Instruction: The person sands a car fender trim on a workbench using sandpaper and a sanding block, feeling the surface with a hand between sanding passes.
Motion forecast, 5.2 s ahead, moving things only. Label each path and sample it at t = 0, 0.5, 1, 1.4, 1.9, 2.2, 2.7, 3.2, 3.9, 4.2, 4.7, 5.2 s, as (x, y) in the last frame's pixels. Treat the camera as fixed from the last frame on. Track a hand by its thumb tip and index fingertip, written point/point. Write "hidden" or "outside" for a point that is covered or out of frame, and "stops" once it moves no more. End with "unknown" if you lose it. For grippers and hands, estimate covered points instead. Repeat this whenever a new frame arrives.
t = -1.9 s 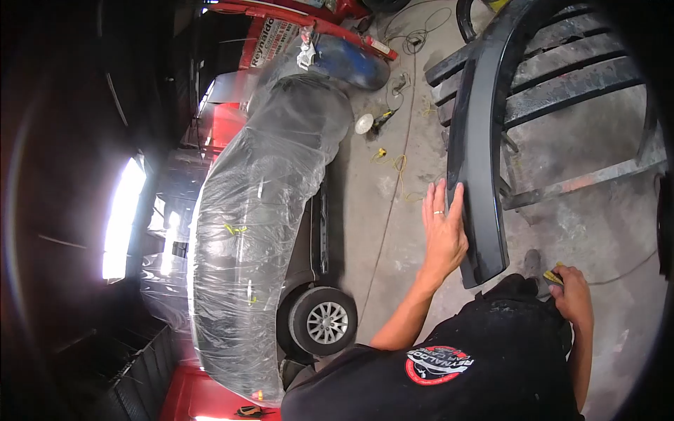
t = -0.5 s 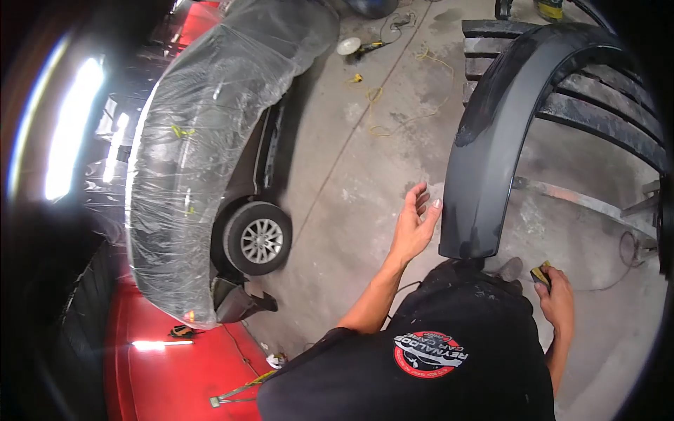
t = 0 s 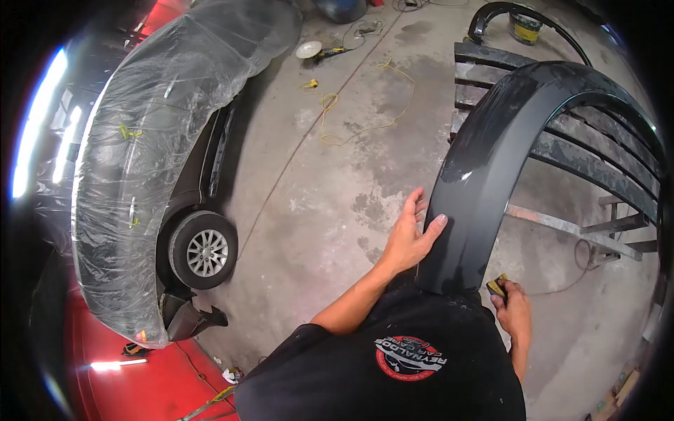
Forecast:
yellow sanding block wrapped in sandpaper: (498, 286) (491, 299) hidden hidden hidden hidden hidden hidden hidden (484, 284) (483, 289) (478, 301)
left hand: (444, 218)/(418, 187) (454, 234)/(446, 190) (450, 233)/(446, 196) (450, 233)/(448, 198) (435, 209)/(439, 201) (417, 201)/(427, 199) (426, 205)/(430, 209) (425, 212)/(428, 221) (457, 207)/(416, 156) (488, 190)/(438, 124) (463, 258)/(435, 180) (385, 168)/(387, 161)
right hand: (496, 298)/(502, 283) (484, 308)/(492, 293) (478, 301)/(484, 286) (478, 303)/(486, 285) (481, 303)/(488, 288) (481, 304)/(485, 295) (485, 303)/(487, 291) (483, 302)/(486, 290) (474, 300)/(481, 283) (475, 300)/(482, 284) (474, 301)/(482, 286) (476, 307)/(482, 291)

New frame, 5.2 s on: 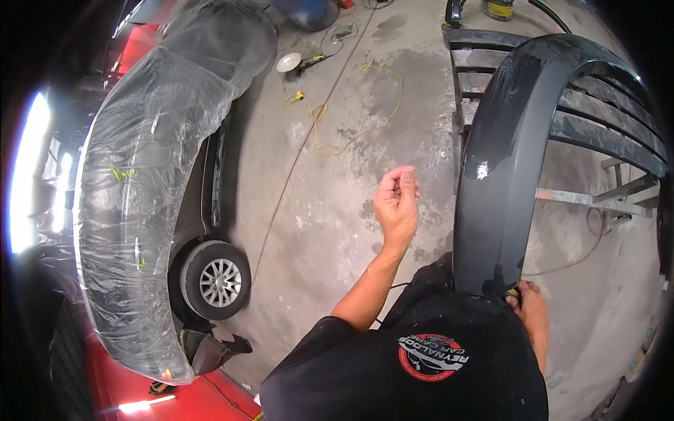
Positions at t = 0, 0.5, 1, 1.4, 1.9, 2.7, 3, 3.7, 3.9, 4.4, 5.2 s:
yellow sanding block wrapped in sandpaper: (513, 294) (515, 286) (518, 278) stops
left hand: (404, 174)/(404, 166) (454, 199)/(435, 183) (460, 200)/(449, 187) (476, 213)/(473, 201) (512, 265)/(515, 188) (526, 264)/(533, 195) (507, 288)/(528, 231) (508, 217)/(479, 162) (516, 233)/(487, 161) (506, 230)/(471, 162) (433, 198)/(436, 199)

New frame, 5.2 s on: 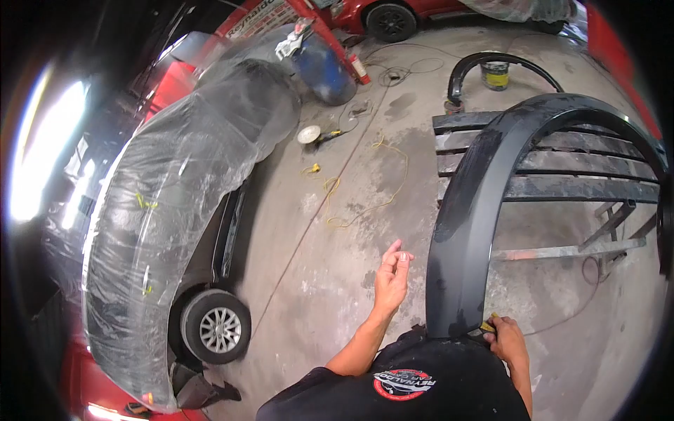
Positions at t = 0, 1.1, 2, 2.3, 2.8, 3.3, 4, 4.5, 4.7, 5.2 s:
yellow sanding block wrapped in sandpaper: (489, 325) (447, 356) (414, 314) (406, 293) hidden hidden hidden (427, 316) (414, 333) (431, 368)
left hand: (407, 257)/(411, 258) (340, 266)/(341, 265) (395, 200)/(399, 206) (395, 191)/(394, 197) (408, 226)/(408, 222) (413, 237)/(410, 229) (416, 231)/(418, 228) (411, 247)/(416, 244) (411, 261)/(424, 263) (428, 280)/(439, 307)
right hand: (488, 338)/(492, 323) (445, 358)/(453, 350) (416, 313)/(426, 314) (400, 293)/(410, 296) (428, 311)/(440, 309) (435, 310)/(448, 308) (436, 308)/(446, 306) (417, 313)/(425, 317) (406, 327)/(414, 334) (423, 363)/(438, 374)

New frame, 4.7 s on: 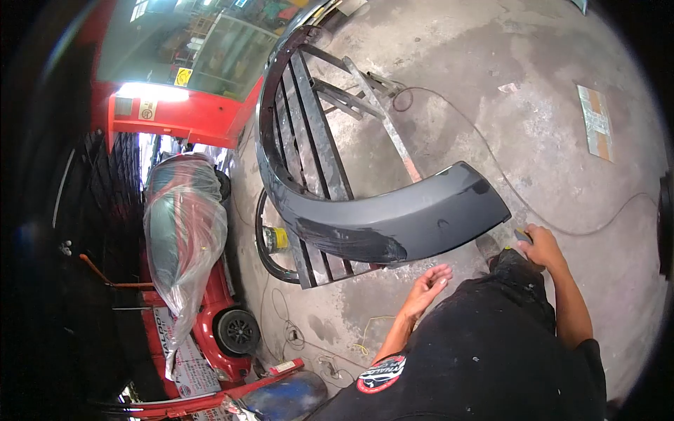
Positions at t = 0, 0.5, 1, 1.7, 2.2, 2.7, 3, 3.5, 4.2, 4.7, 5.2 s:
yellow sanding block wrapped in sandpaper: (522, 238) (528, 184) (499, 207) (501, 208) (490, 202) (466, 185) (461, 185) (490, 194) (484, 190) (443, 207) (483, 195)
left hand: (445, 280)/(446, 265) (447, 249)/(474, 224) (444, 229)/(469, 194) (442, 230)/(469, 196) (441, 230)/(466, 195) (439, 229)/(465, 194) (440, 230)/(464, 194) (439, 232)/(462, 198) (445, 230)/(466, 198) stops
right hand: (519, 251)/(524, 238) (530, 198)/(529, 171) (513, 216)/(497, 201) (514, 213)/(496, 204) (501, 207)/(484, 197) (481, 196)/(461, 182) (484, 199)/(462, 185) (505, 195)/(486, 192) (500, 191)/(478, 190) (468, 202)/(443, 204) (500, 195)/(480, 191)

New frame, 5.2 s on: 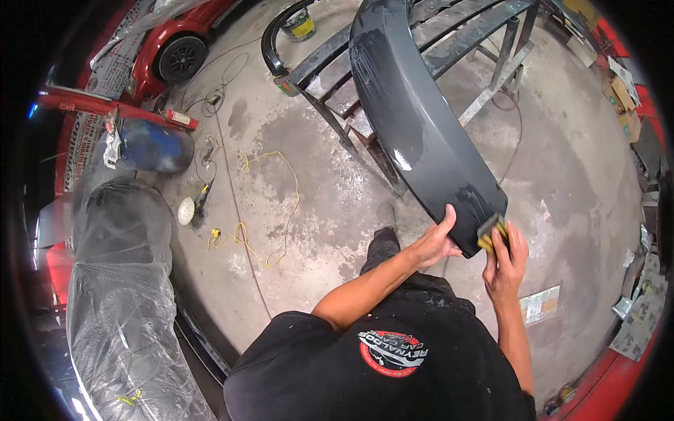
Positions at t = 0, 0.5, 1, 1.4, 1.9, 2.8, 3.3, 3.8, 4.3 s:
yellow sanding block wrapped in sandpaper: (492, 233) (479, 210) (485, 241) (498, 218) (471, 259) (504, 216) (487, 249) (482, 198) (491, 226)
right hand: (495, 249)/(497, 230) (485, 227)/(483, 206) (482, 253)/(489, 236) (488, 232)/(502, 215) (466, 269)/(473, 255) (492, 230)/(508, 214) (480, 253)/(494, 238) (484, 216)/(488, 193) (493, 242)/(495, 223)

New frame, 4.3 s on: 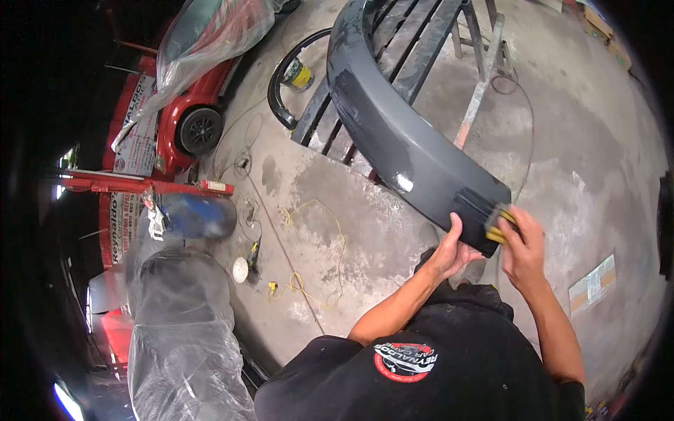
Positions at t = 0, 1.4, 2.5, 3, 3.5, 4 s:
yellow sanding block wrapped in sandpaper: (500, 224) (471, 194) (494, 215) (570, 260) (476, 293) (387, 250)
left hand: (454, 213)/(488, 212) (452, 211)/(488, 207) (449, 211)/(488, 210) (457, 220)/(482, 213) (417, 288)/(425, 292) (337, 257)/(355, 262)
right hand: (507, 238)/(503, 219) (480, 211)/(474, 188) (498, 236)/(501, 213) (563, 267)/(572, 253) (480, 299)/(476, 284) (386, 257)/(390, 245)

